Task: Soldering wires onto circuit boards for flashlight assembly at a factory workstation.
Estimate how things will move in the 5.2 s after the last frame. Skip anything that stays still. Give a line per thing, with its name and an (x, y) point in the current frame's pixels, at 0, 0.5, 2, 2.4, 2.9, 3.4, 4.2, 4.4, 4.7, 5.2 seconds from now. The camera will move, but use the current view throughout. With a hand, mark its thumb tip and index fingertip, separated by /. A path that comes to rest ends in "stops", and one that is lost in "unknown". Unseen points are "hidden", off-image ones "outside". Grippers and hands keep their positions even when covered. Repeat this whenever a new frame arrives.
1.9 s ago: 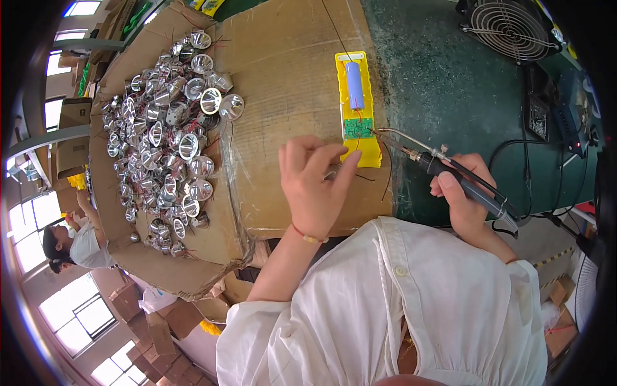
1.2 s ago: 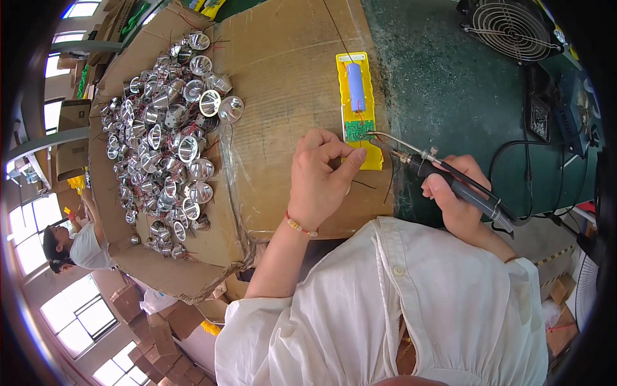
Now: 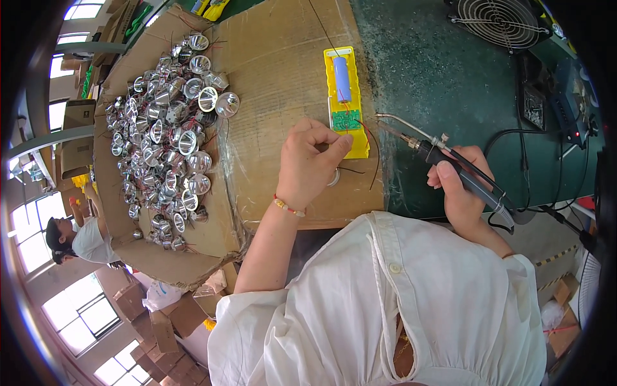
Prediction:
soldering iron with solder feed tube: (457, 172) (460, 175) (441, 158) (451, 160) (461, 150) (473, 135) (475, 120) (475, 128) stops
yellow flashlight housing with battery and circuit board: (346, 102) (342, 102) (342, 102) (342, 102) (343, 92) outside stops
yellow flashlight housing with battery and circuit board: hidden hidden hidden hidden hidden outside (329, 77) stops
silver reflector cup with wires: (333, 178) hidden hidden hidden (310, 151) outside stops
left hand: (347, 140)/(342, 141) (349, 182)/(346, 166) (341, 146)/(335, 147) (341, 145)/(334, 147) (340, 140)/(329, 142) outside (215, 93)/(201, 104) (205, 140)/(198, 135) (249, 121)/(246, 104) (261, 110)/(261, 104)
right hand: (440, 161)/(445, 155) (444, 165)/(447, 157) (419, 146)/(423, 143) (425, 147)/(429, 144) (442, 135)/(444, 130) (453, 123)/(458, 123) (470, 111)/(467, 111) (466, 117)/(464, 116) (459, 119)/(458, 114) (456, 119)/(458, 115)

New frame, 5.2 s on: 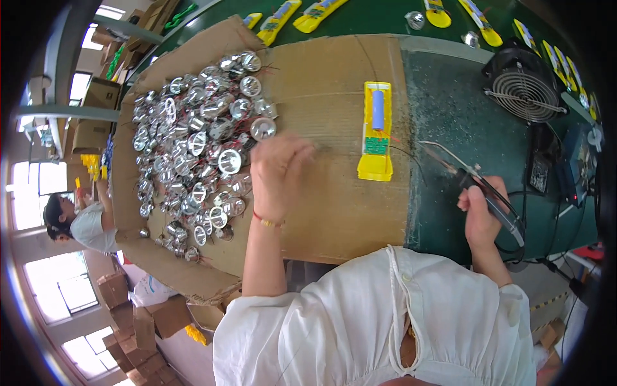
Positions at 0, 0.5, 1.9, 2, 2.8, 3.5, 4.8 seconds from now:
soldering iron with solder feed tube: (484, 194) (449, 196) (474, 196) (475, 197) (471, 197) (454, 193) (489, 190)
yellow flashlight housing with battery and circuit board: (376, 131) (376, 131) (374, 131) (374, 130) (374, 131) (374, 131) (396, 82)
silver reflector cup with wires: hidden hidden (354, 185) (354, 185) hidden hidden (382, 134)
left hand: (305, 150)/(306, 144) (365, 162)/(359, 167) (366, 157)/(357, 167) (366, 157)/(356, 167) (365, 170)/(359, 165) (370, 167)/(366, 172) (365, 114)/(361, 120)
right hand: (473, 184)/(474, 180) (426, 188)/(435, 181) (459, 185)/(463, 180) (459, 186)/(463, 181) (455, 186)/(458, 181) (429, 182)/(435, 178) (476, 178)/(479, 176)

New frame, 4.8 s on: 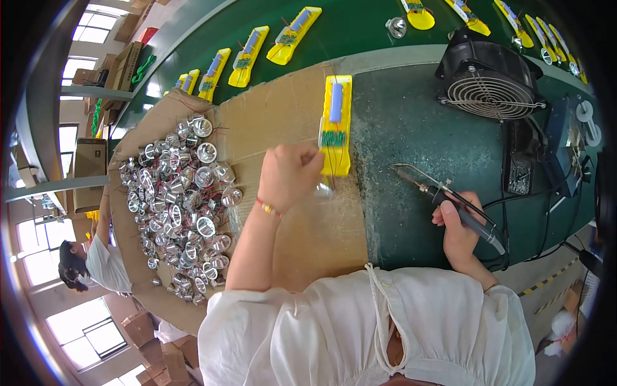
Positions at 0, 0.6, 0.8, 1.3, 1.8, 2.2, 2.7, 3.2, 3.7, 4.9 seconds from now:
soldering iron with solder feed tube: (459, 210) (452, 209) (449, 214) (457, 193) (453, 223) (421, 241) (404, 238) (404, 236) (400, 234) (406, 237)
yellow flashlight housing with battery and circuit board: (335, 125) (363, 33) stops
yellow flashlight housing with battery and circuit board: (294, 35) (294, 35) (302, 29) (323, 186) stops
silver reflector cup with wires: (325, 187) (339, 61) stops
silver reflector cup with wires: hidden hidden hidden hidden (210, 171) (344, 60) stops
left hand: (317, 157)/(317, 162) (317, 57)/(296, 49) (303, 51)/(282, 37) (299, 204)/(272, 194) (201, 189)/(200, 181) (300, 220)/(297, 209) (313, 211)/(310, 214) (314, 210)/(311, 214) (315, 210)/(312, 214) (322, 215)/(317, 214)
right hand: (442, 201)/(447, 196) (436, 201)/(441, 196) (434, 205)/(440, 202) (444, 187)/(444, 184) (436, 213)/(438, 207) (396, 232)/(404, 224) (377, 231)/(386, 225) (379, 228)/(387, 221) (375, 227)/(381, 221) (382, 233)/(388, 227)

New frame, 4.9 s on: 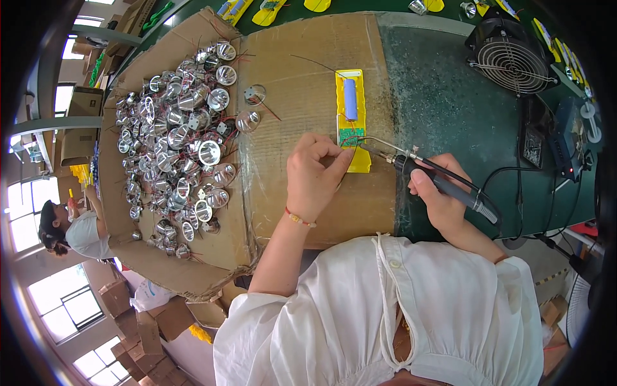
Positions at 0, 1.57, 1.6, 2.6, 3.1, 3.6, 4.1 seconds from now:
soldering iron with solder feed tube: (439, 179) (468, 172) (468, 170) (468, 174) (433, 157) (437, 155) (439, 159)
yellow flashlight housing with battery and circuit board: (317, 5) outside outside (348, 100) stops
left hand: (347, 152)/(341, 152) (339, 9)/outside (340, 14)/outside (316, 126)/(312, 128) (326, 127)/(323, 130) unknown
right hand: (415, 172)/(420, 168) (450, 161)/(454, 160) (450, 160)/(454, 160) (445, 160)/(449, 157) (400, 143)/(407, 141) (408, 140)/(412, 137) (411, 146)/(418, 144)

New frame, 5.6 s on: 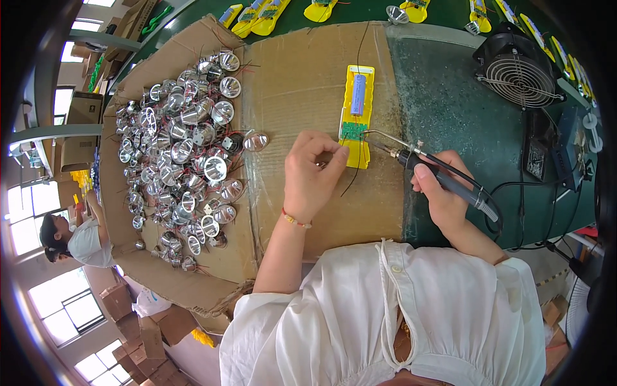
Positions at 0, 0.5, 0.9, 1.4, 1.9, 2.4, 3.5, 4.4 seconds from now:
soldering iron with solder feed tube: (443, 178) (446, 177) (462, 181) (477, 177) (473, 179) (476, 174) (444, 179) (437, 171)
yellow flashlight housing with battery and circuit board: (356, 117) (356, 117) (356, 116) (377, 65) outside stops
yellow flashlight housing with battery and circuit board: (321, 8) (321, 8) (321, 8) (321, 8) (342, 7) (351, 118) stops
silver reflector cup with wires: (323, 163) (336, 152) (349, 141) (368, 126) (384, 12) stops
left hand: (339, 145)/(336, 147) (345, 146)/(341, 147) (344, 146)/(339, 147) (350, 97)/(350, 101) (342, 36)/(331, 17) (280, 133)/(255, 138) (341, 149)/(337, 152) (341, 145)/(338, 150)
right hand: (418, 166)/(424, 162) (422, 165)/(427, 161) (444, 166)/(446, 163) (461, 163)/(462, 163) (456, 166)/(457, 164) (462, 157)/(461, 158) (416, 168)/(423, 163) (407, 160)/(415, 157)

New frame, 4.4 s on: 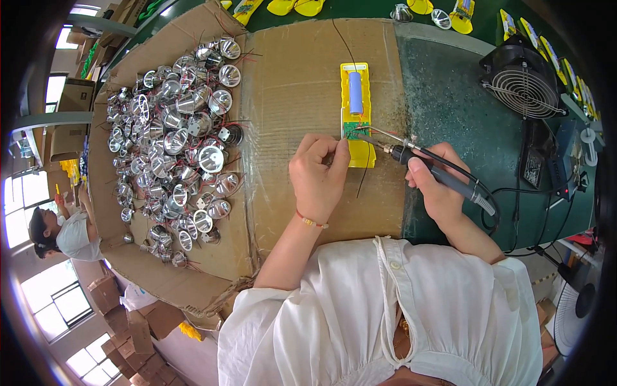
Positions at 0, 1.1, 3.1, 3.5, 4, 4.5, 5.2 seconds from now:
soldering iron with solder feed tube: (440, 174) (443, 177) (470, 169) (475, 178) (454, 193) (446, 182) (450, 187)
left hand: (343, 141)/(339, 146) (349, 147)/(345, 146) (300, 125)/(286, 128) (247, 117)/(244, 118) (347, 149)/(343, 152) (348, 147)/(343, 152) (357, 153)/(353, 155)
right hand: (411, 161)/(418, 158) (416, 165)/(422, 161) (459, 157)/(459, 157) (464, 164)/(462, 165) (427, 179)/(433, 173) (422, 170)/(426, 167) (426, 176)/(431, 172)

